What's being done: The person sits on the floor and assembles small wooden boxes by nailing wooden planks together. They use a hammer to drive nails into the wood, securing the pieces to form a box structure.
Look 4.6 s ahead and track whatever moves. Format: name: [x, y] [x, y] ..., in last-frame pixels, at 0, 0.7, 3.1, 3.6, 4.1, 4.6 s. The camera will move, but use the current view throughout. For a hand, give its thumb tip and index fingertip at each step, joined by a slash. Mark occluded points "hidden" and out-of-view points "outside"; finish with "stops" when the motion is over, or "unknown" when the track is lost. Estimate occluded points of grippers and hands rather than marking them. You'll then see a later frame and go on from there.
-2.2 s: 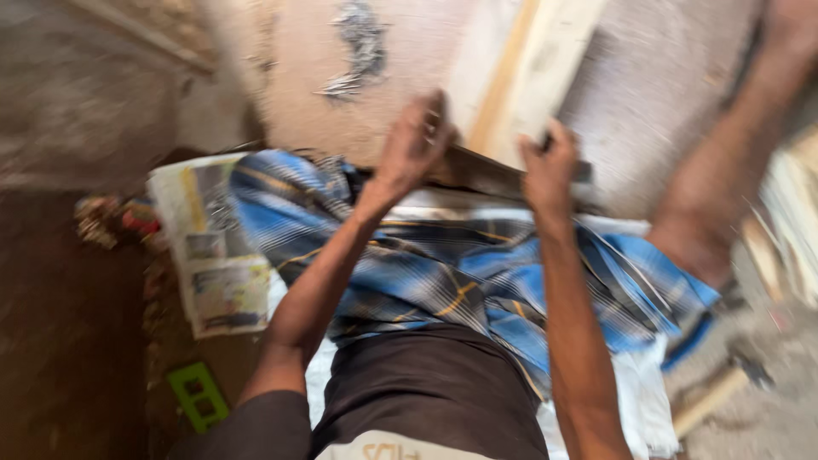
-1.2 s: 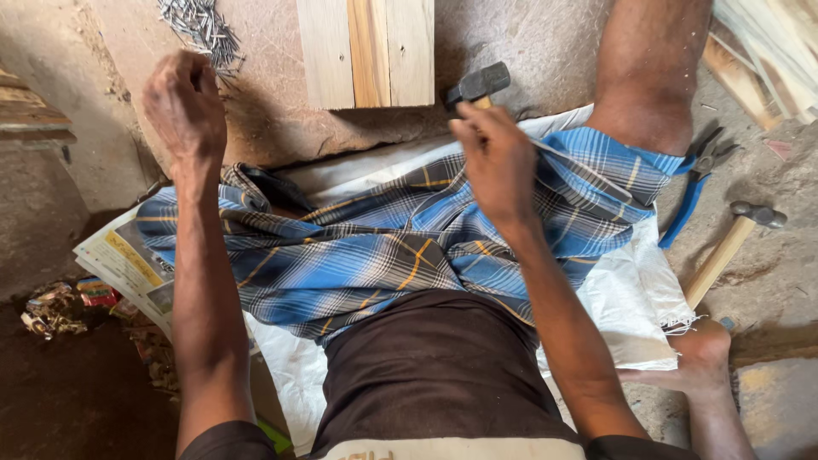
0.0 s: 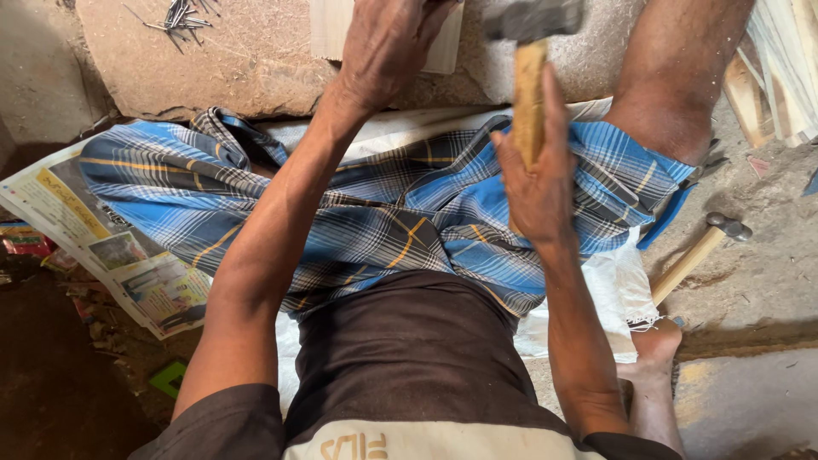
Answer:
wooden plank box: [383, 32] [400, 0] outside outside outside outside
square-headed hammer with wooden handle: [530, 87] [690, 147] [571, 70] [520, 183] [511, 141] [511, 141]
left hand: [448, 6]/outside [435, 53]/outside outside outside outside outside
right hand: [494, 132]/[550, 73] [572, 140]/[641, 100] [531, 137]/[589, 78] [507, 190]/[534, 142] outside [497, 21]/[509, 6]

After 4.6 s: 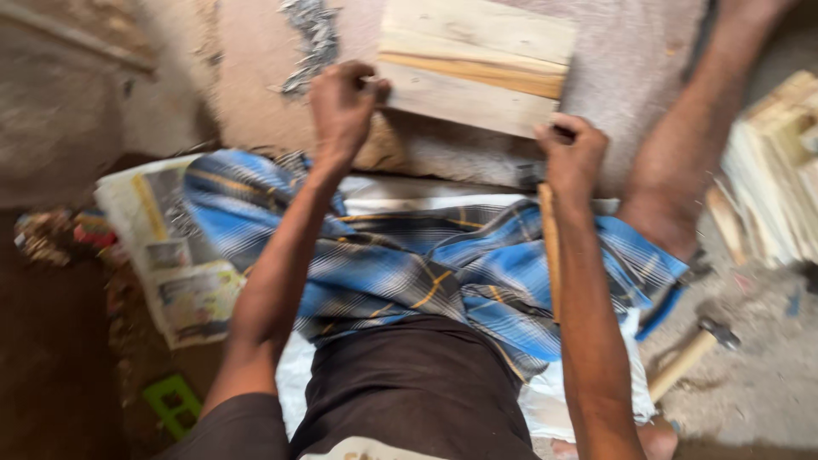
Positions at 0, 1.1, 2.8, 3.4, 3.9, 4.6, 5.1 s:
wooden plank box: [473, 66] [495, 78] [495, 78] [495, 78] [495, 78] [493, 90] [488, 79]
square-headed hammer with wooden handle: [547, 230] [547, 230] [578, 189] [574, 137] [592, 123] [642, 169] [578, 150]
left hand: [386, 84]/[374, 68] [303, 63]/[301, 68] [506, 106]/[497, 108] [502, 101]/[497, 103] [507, 105]/[507, 95] [494, 95]/[501, 81] [486, 92]/[512, 62]
right hand: [537, 132]/[547, 123] [557, 107]/[560, 115] [551, 223]/[584, 182] [550, 191]/[580, 154] [563, 187]/[591, 141] [558, 197]/[560, 186] [547, 210]/[557, 183]

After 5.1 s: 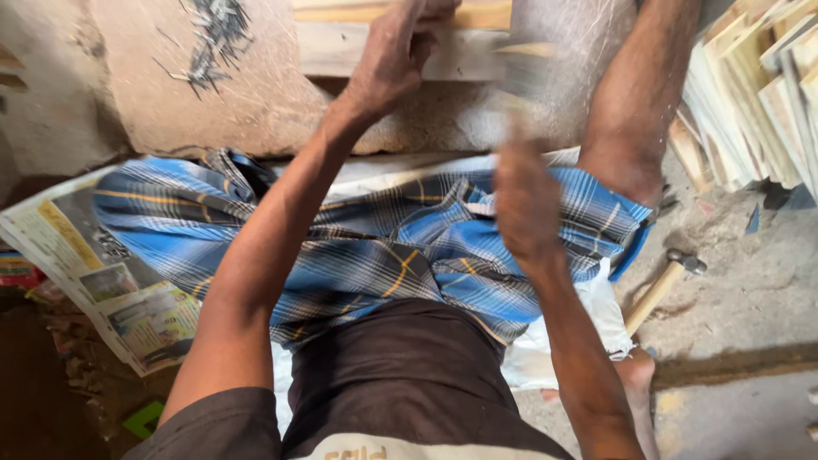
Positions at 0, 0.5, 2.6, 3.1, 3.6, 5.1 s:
wooden plank box: [403, 36] [392, 8] [399, 52] [399, 52] [400, 56] hidden
square-headed hammer with wooden handle: [521, 109] [479, 176] [485, 149] [522, 94] [533, 88] [512, 135]
left hand: [417, 42]/[440, 1] outside unknown
right hand: [501, 170]/[508, 141] [461, 156]/[484, 117] [464, 176]/[486, 125] [493, 136]/[542, 86] [518, 142]/[549, 88] [420, 120]/[429, 102]

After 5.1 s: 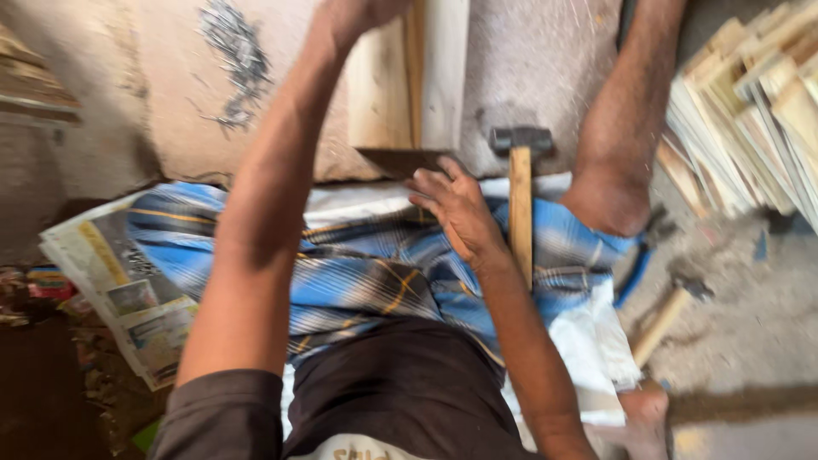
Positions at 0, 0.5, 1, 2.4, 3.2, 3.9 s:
square-headed hammer with wooden handle: [520, 192] [520, 192] [529, 177] [553, 155] [543, 168] [541, 162]
right hand: [432, 175]/[442, 156] [475, 108]/[511, 73] [499, 192]/[546, 162] [527, 158]/[573, 120] [503, 65]/[520, 33] [512, 184]/[554, 159]

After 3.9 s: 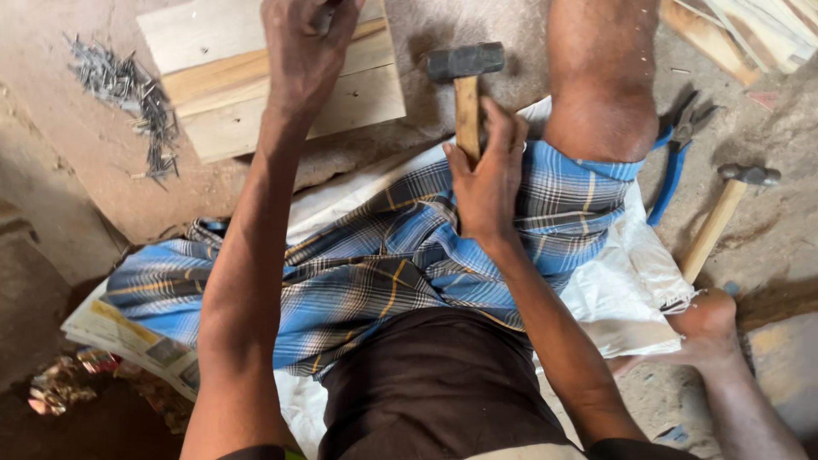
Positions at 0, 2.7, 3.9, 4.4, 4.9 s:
wooden plank box: [262, 70] [218, 108] [208, 159] stops
square-headed hammer with wooden handle: [468, 118] [401, 39] [476, 113] [472, 107] [472, 103]
left hand: outside [314, 7]/[320, 3] [102, 104]/[102, 106] [373, 42]/[365, 41] unknown
right hand: [446, 152]/[480, 109] [441, 99]/[437, 47] [457, 159]/[488, 86] [454, 153]/[478, 88] [453, 147]/[483, 75]

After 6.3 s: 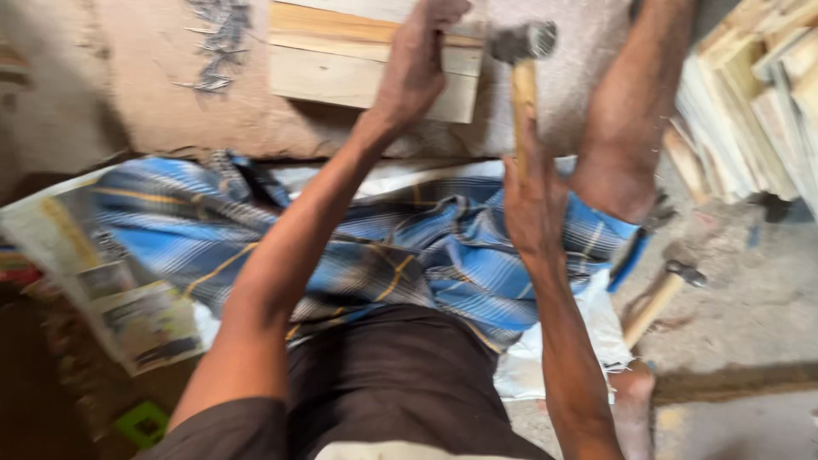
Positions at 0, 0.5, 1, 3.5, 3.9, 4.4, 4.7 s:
wooden plank box: [371, 54] [399, 26] [399, 26] [379, 77] [380, 62] [366, 58] [315, 117]
square-headed hammer with wooden handle: [524, 89] [523, 143] [523, 142] [523, 96] [515, 81] [532, 121] [488, 179]
left hand: [438, 41]/[451, 7] [229, 19]/outside outside/[194, 2] [426, 71]/[411, 50] [424, 74]/[406, 49] [421, 87]/[417, 22] [467, 151]/[467, 100]
right hand: [503, 155]/[528, 113] [492, 196]/[535, 147] [491, 193]/[537, 144] [506, 154]/[536, 119] [499, 150]/[524, 108] [502, 176]/[545, 129] [484, 183]/[511, 140]

